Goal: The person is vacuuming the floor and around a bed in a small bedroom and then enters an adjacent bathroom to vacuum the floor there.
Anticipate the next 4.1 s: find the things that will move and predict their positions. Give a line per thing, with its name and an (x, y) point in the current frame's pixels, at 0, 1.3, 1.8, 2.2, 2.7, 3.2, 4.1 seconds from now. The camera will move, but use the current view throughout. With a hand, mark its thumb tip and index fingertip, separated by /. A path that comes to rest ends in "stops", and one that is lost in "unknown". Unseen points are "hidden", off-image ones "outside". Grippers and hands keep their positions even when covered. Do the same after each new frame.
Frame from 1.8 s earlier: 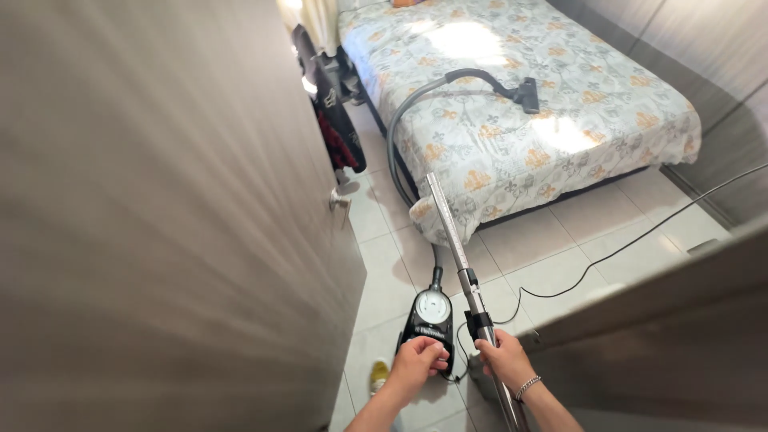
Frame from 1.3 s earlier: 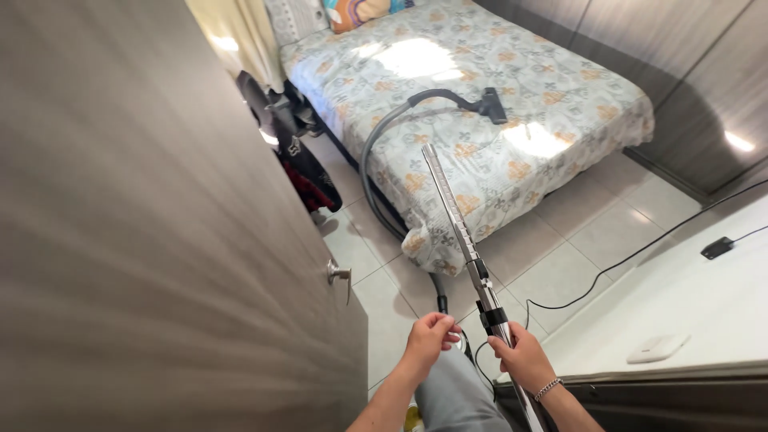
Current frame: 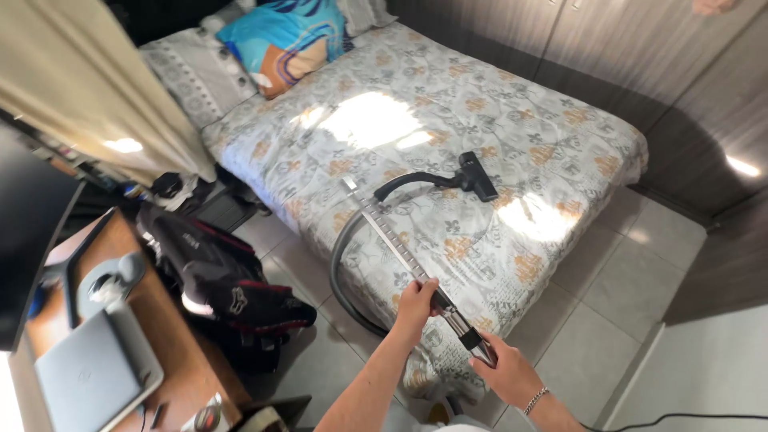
chrome telescopic vacuum tube: (422, 278) (462, 176) (486, 178) (461, 172) stops
black vacuum floor nozzle: (475, 176) (470, 169) (448, 160) (445, 167) (486, 175) (479, 176) (492, 162)
grey vacuum hose with black handle: (366, 206) (410, 207) (381, 221) (369, 238) (396, 231) (400, 231) (409, 230)
left hand: (434, 279)/(434, 290) (421, 195)/(413, 196) (396, 202)/(392, 207) (383, 217)/(377, 218) (409, 212)/(405, 215) (429, 207)/(424, 205) (434, 212)/(423, 211)
right hand: (472, 361)/(482, 335) (444, 249)/(449, 263) (467, 223)/(483, 228) (460, 242)/(468, 248) (459, 182)/(456, 185) (445, 179)/(442, 182) (458, 167)/(455, 172)

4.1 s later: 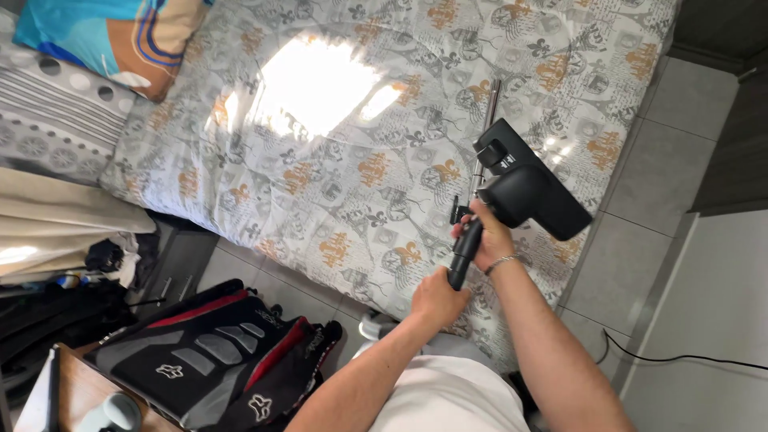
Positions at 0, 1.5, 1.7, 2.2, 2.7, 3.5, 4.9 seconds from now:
chrome telescopic vacuum tube: (479, 178) (479, 178) (479, 178) (452, 176) (429, 174) (410, 163) (432, 162)
black vacuum floor nozzle: (528, 186) (525, 231) (523, 238) stops
grey vacuum hose with black handle: (434, 306) (392, 322) (394, 323) (375, 330) (352, 322) (318, 314) (310, 330)
left hand: (466, 292)/(447, 284) (418, 313)/(408, 308) (417, 310)/(407, 305) (400, 320)/(392, 317) (374, 315)/(367, 307) (336, 316)/(332, 314) (330, 335)/(329, 326)
right hand: (477, 203)/(473, 210) (480, 267)/(496, 274) (463, 270)/(464, 292) (422, 250)/(417, 251) (404, 230)/(399, 240) (362, 246)/(362, 249) (368, 230)/(369, 247)

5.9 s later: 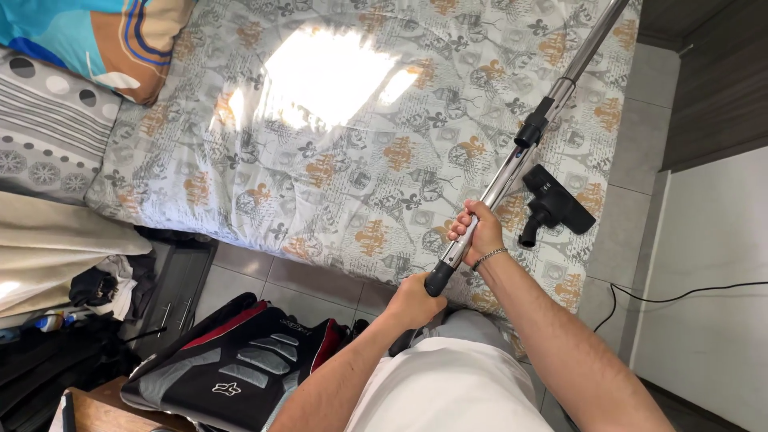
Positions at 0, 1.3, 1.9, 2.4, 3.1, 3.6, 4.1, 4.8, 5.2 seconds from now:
chrome telescopic vacuum tube: (534, 127) (539, 213) (508, 223) (538, 234) (570, 243) (559, 250) (569, 249) (570, 216) (533, 220)
black vacuum floor nozzle: (556, 203) (556, 203) (557, 203) (688, 159) (731, 113) (758, 105) (749, 116) (758, 66) (700, 43)
grey vacuum hose with black handle: (420, 302) (499, 291) hidden hidden hidden hidden hidden hidden hidden
left hand: (441, 301)/(434, 296) (514, 263)/(493, 246) (502, 269)/(483, 258) (519, 283)/(502, 269) (547, 295)/(526, 274) (529, 303)/(515, 283) (541, 298)/(525, 279) (554, 268)/(529, 253) (523, 251)/(506, 254)
right hand: (470, 201)/(471, 212) (542, 245)/(536, 246) (535, 217)/(529, 226) (637, 158)/(624, 163) (659, 141)/(656, 149) (661, 142)/(665, 144) (656, 147)/(657, 151) (589, 187)/(563, 188) (523, 235)/(504, 245)

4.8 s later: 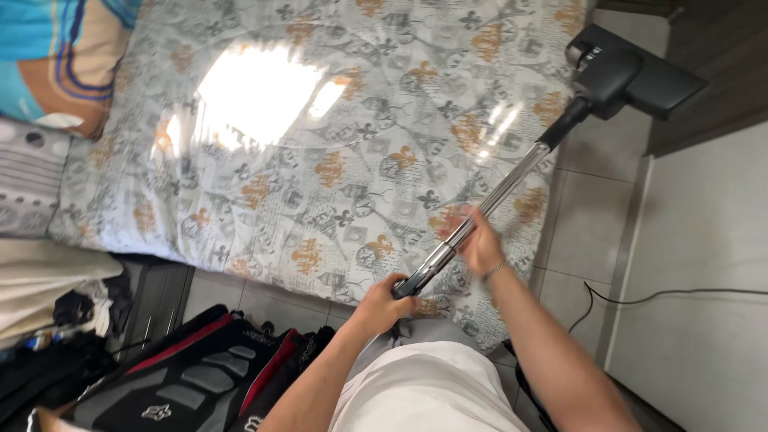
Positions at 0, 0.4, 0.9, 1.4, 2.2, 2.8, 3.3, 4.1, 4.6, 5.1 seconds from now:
chrome telescopic vacuum tube: (454, 242) (418, 247) (372, 267) (370, 282) (450, 199) (536, 148) (506, 101) (467, 266) (456, 220) (444, 165)
black vacuum floor nozzle: (624, 74) (551, 56) (459, 68) (454, 107) (491, 94) (545, 25) outside (485, 119) (459, 74) (429, 24)
grey vacuum hose with black handle: hidden hidden hidden hidden (380, 378) (517, 337) (481, 296) outside (442, 424) (446, 343)
left hand: (417, 304)/(407, 284) (396, 285)/(391, 283) (346, 310)/(360, 303) (336, 346)/(328, 346) (420, 315)/(426, 300) (469, 296)/(468, 295) (354, 256)/(363, 260) (421, 337)/(427, 335) (457, 372)/(463, 358) (412, 298)/(413, 288)
right hand: (478, 208)/(461, 207) (411, 262)/(395, 272) (371, 269)/(356, 282) (353, 285)/(360, 295) (463, 256)/(444, 253) (496, 328)/(518, 310) (470, 272)/(514, 258) outside unknown

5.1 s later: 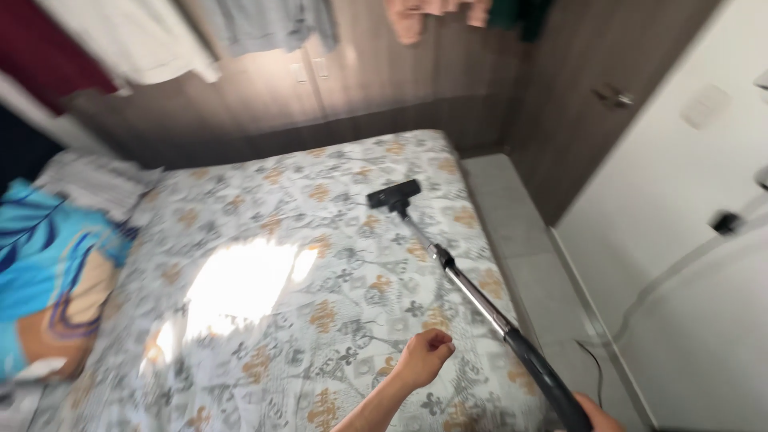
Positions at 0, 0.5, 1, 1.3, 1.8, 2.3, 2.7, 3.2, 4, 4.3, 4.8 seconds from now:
chrome telescopic vacuum tube: (427, 242) (402, 207) (434, 250) (454, 308) (449, 307) (445, 235) (432, 197) (444, 219) (463, 258) (435, 225) (428, 229)
black vacuum floor nozzle: (390, 170) (364, 151) (377, 173) (393, 206) (403, 205) (403, 166) (396, 144) (397, 158) (398, 183) (386, 159) (382, 157)
grey vacuum hose with black handle: (494, 369) (463, 303) (517, 363) outside outside (538, 372) (502, 297) (533, 326) (570, 370) (525, 335) (507, 351)
left hand: (451, 344)/(447, 341) (379, 327)/(382, 326) (382, 316)/(387, 318) (427, 333)/(433, 336) (456, 344)/(456, 339) (438, 339)/(439, 340) (422, 346)/(422, 346) (440, 344)/(439, 343) (464, 331)/(463, 334) (430, 338)/(431, 340) (425, 341)/(428, 341)

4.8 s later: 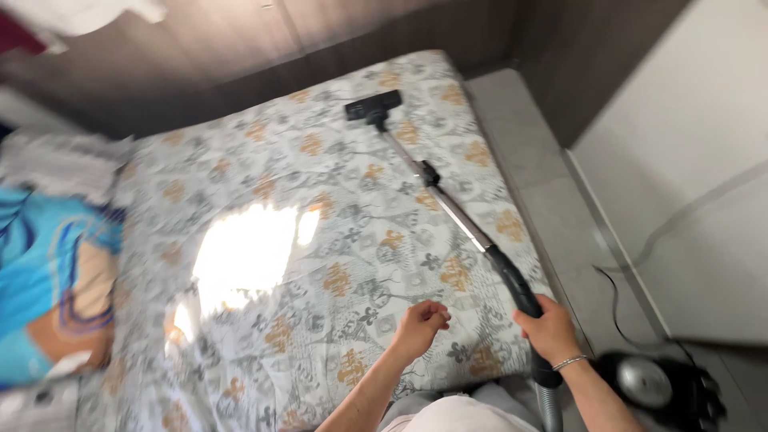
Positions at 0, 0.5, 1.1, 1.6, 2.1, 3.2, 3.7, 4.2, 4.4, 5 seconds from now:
chrome telescopic vacuum tube: (436, 188) (520, 192) (633, 246) (621, 254) (668, 248) (732, 255) (749, 265) outside outside outside
black vacuum floor nozzle: (373, 108) (490, 90) (609, 181) (598, 199) (636, 210) (712, 223) (739, 222) outside stops
grey vacuum hose with black handle: (532, 314) (580, 368) (699, 363) (690, 365) (765, 323) outside outside outside outside outside
black canister vacuum cleaner: (660, 389) (660, 389) (660, 389) (660, 389) (660, 389) (660, 389) (660, 389) (660, 389) (660, 389) outside
left hand: (445, 315)/(447, 312) (540, 326)/(535, 301) (630, 334)/(624, 327) (643, 343)/(629, 342) (653, 339)/(643, 340) outside outside outside outside outside
right hand: (514, 312)/(520, 312) (556, 357)/(564, 351) (680, 357)/(687, 359) (680, 356)/(673, 345) (758, 321)/(760, 328) outside outside outside outside outside

